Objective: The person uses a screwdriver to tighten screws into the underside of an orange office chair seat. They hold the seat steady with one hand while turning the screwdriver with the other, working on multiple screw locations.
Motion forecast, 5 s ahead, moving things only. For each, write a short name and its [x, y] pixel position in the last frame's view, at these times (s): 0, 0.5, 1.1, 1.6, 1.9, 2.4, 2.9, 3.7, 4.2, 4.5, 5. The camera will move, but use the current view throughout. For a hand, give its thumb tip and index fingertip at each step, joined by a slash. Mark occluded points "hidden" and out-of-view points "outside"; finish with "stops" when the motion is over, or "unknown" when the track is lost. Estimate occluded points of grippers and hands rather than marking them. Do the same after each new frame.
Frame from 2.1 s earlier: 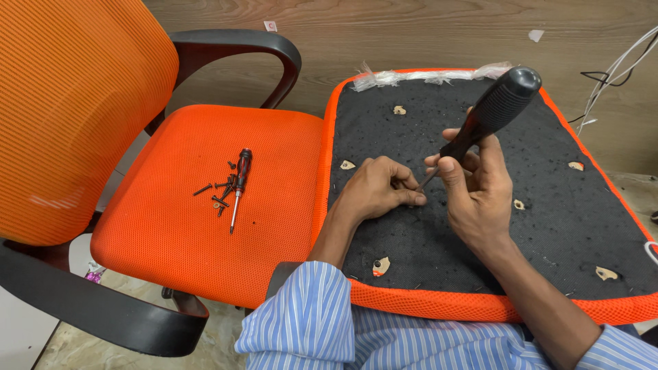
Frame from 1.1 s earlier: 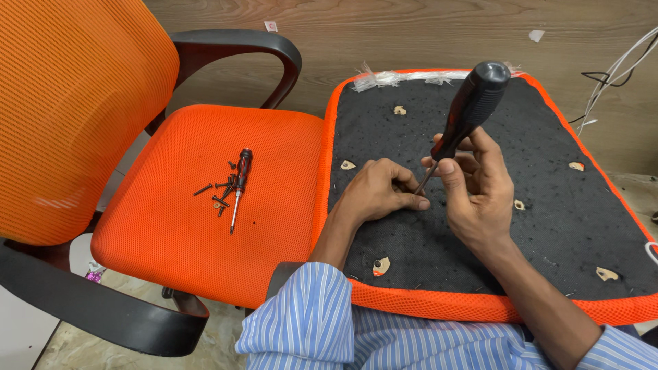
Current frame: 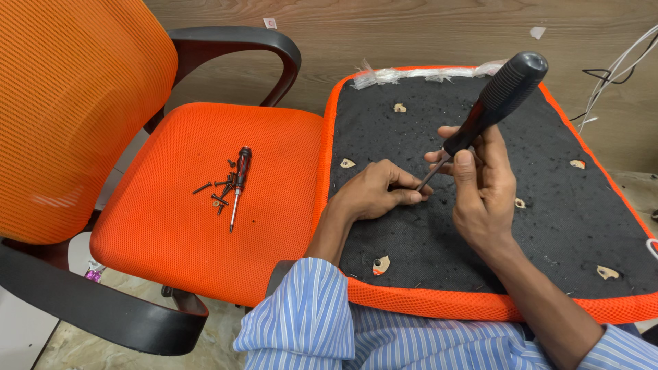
black-handled screwdriver: [473, 126] [474, 130] [467, 127] [470, 127] [471, 133] [464, 130] [456, 130] [433, 150] [469, 151] [470, 146] [469, 129]
left hand: [421, 200]/[428, 191] [422, 204]/[416, 194] [421, 203]/[420, 196] [425, 205]/[426, 190] [421, 205]/[418, 196] [422, 201]/[424, 190] [421, 204]/[416, 197] [418, 203]/[417, 193] [421, 203]/[417, 194] [421, 203]/[418, 194] [420, 201]/[424, 193]
right hand: [459, 153]/[472, 110] [442, 155]/[460, 120] [455, 158]/[474, 111] [453, 158]/[468, 115] [447, 161]/[464, 120] [455, 158]/[470, 114] [448, 159]/[471, 120] [423, 180]/[450, 144] [425, 175]/[454, 132] [431, 171]/[468, 126] [455, 157]/[468, 117]

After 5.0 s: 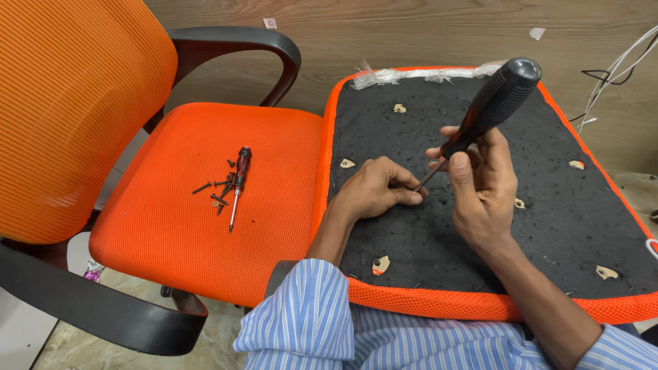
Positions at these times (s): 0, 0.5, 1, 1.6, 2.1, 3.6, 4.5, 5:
black-handled screwdriver: [469, 129] [474, 130] [448, 137] [468, 129] [473, 129] [479, 137] [479, 144] [479, 145]
right hand: [454, 157]/[468, 117] [455, 155]/[472, 119] [445, 162]/[453, 130] [456, 157]/[462, 118] [455, 157]/[474, 117] [451, 157]/[474, 117] [453, 160]/[474, 124] [452, 161]/[471, 126]

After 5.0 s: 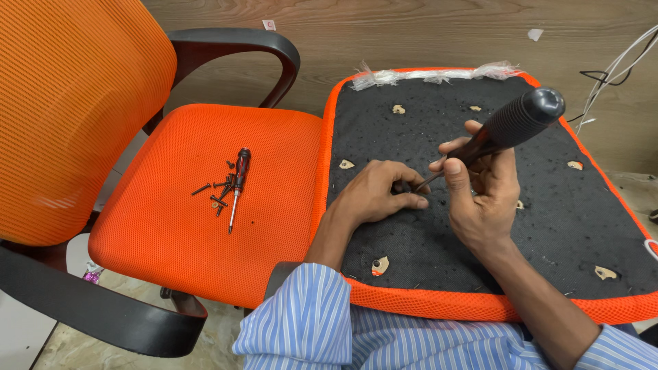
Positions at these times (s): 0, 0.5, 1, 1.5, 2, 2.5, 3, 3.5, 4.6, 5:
black-handled screwdriver: [477, 146] [476, 139] [474, 140] [476, 145] [474, 149] [479, 153] [467, 165] [435, 176] [246, 188] [242, 168]
dark screw: hidden hidden hidden hidden [415, 188] [410, 177] hidden hidden hidden [213, 184]
left hand: [426, 207]/[423, 192] [424, 203]/[422, 188] [428, 201]/[422, 192] [418, 206]/[423, 195] [417, 202]/[420, 193] [413, 184]/[422, 175] [377, 170]/[408, 158] [346, 158]/[370, 145] [200, 182]/[206, 173] [217, 198]/[214, 187]
right hand: [450, 162]/[469, 128] [450, 160]/[472, 121] [446, 161]/[468, 124] [448, 164]/[468, 130] [446, 165]/[468, 133] [448, 164]/[470, 132] [437, 167]/[445, 149] [413, 172]/[409, 151] [258, 198]/[265, 183] [256, 151]/[269, 160]

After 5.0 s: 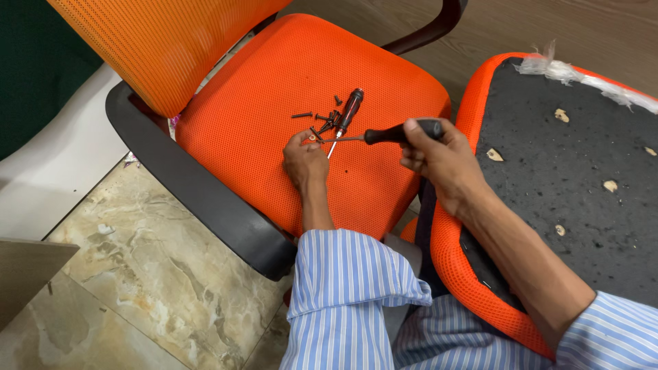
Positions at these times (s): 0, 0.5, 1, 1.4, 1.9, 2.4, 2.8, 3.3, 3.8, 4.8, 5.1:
black-handled screwdriver: [382, 136] [387, 150] [352, 133] stops
red and black screwdriver: [343, 123] [343, 123] [343, 123] [343, 123] [332, 125] [320, 126] [365, 62] [580, 69] outside outside outside
short silver screw: [305, 153] [305, 153] [305, 153] [305, 153] hidden hidden hidden hidden [577, 165] [518, 140] [506, 142]
left hand: [312, 151]/[311, 137] [321, 149]/[312, 127] [330, 152]/[320, 143] [325, 159]/[319, 153] [319, 152]/[314, 153] [319, 150]/[319, 158] [344, 102]/[356, 89] [485, 118]/[523, 88] [564, 173]/[607, 132] [512, 148]/[516, 135] [500, 150]/[506, 141]
right hand: [408, 122]/[410, 135] [420, 104]/[402, 134] [398, 121]/[403, 133] [388, 126]/[388, 128] [381, 128]/[375, 131] [382, 130]/[375, 135] [409, 109]/[392, 112] [551, 95]/[526, 92] [645, 144]/[625, 138] [624, 169]/outside [621, 169]/outside

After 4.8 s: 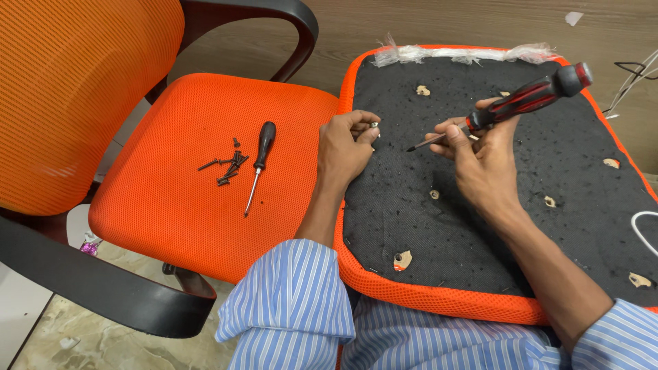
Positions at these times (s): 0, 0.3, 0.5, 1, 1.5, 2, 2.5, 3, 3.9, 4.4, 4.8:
red and black screwdriver: [493, 113] [489, 114] [485, 115] [494, 120] [518, 140] [517, 125] [516, 131] [496, 141] [482, 147] [499, 156] [492, 179]
short silver screw: [374, 125] [367, 130] [365, 131] [415, 184] [399, 172] [403, 152] [399, 216] [403, 229] [405, 235] stops
left hand: [375, 133]/[376, 121] [368, 138]/[372, 128] [367, 138]/[369, 127] [410, 191]/[417, 190] [396, 179]/[404, 175] [408, 157]/[411, 147] [398, 222]/[406, 217] [403, 240]/[404, 235] [394, 243]/[410, 239] [419, 253]/[411, 240] [414, 254]/[406, 239]
right hand: [454, 127]/[478, 105] [452, 129]/[474, 108] [449, 132]/[472, 109] [459, 134]/[483, 113] [478, 153]/[504, 136] [482, 136]/[510, 114] [477, 142]/[509, 119] [460, 166]/[493, 119] [449, 173]/[475, 127] [463, 182]/[490, 124] [449, 204]/[488, 144]

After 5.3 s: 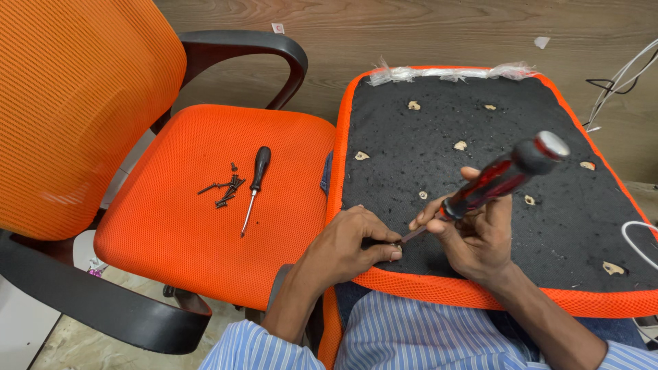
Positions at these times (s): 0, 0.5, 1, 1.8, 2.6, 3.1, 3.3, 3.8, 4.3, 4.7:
red and black screwdriver: [468, 197] [455, 191] [431, 184] [436, 169] [430, 179] [437, 187] [439, 184] [436, 187] [438, 193] [423, 193]
left hand: [402, 254]/[402, 247] [399, 255]/[398, 246] [401, 255]/[390, 255] [401, 248]/[399, 245] [394, 255]/[393, 250] [398, 247]/[384, 252] [401, 246]/[394, 252] stops
right hand: [429, 222]/[463, 170] [419, 219]/[444, 168] [406, 219]/[430, 190] [445, 182]/[411, 147] [420, 210]/[409, 177] [437, 216]/[406, 174] [449, 201]/[412, 167] [423, 220]/[413, 183] [423, 223]/[420, 194] [431, 217]/[400, 182]

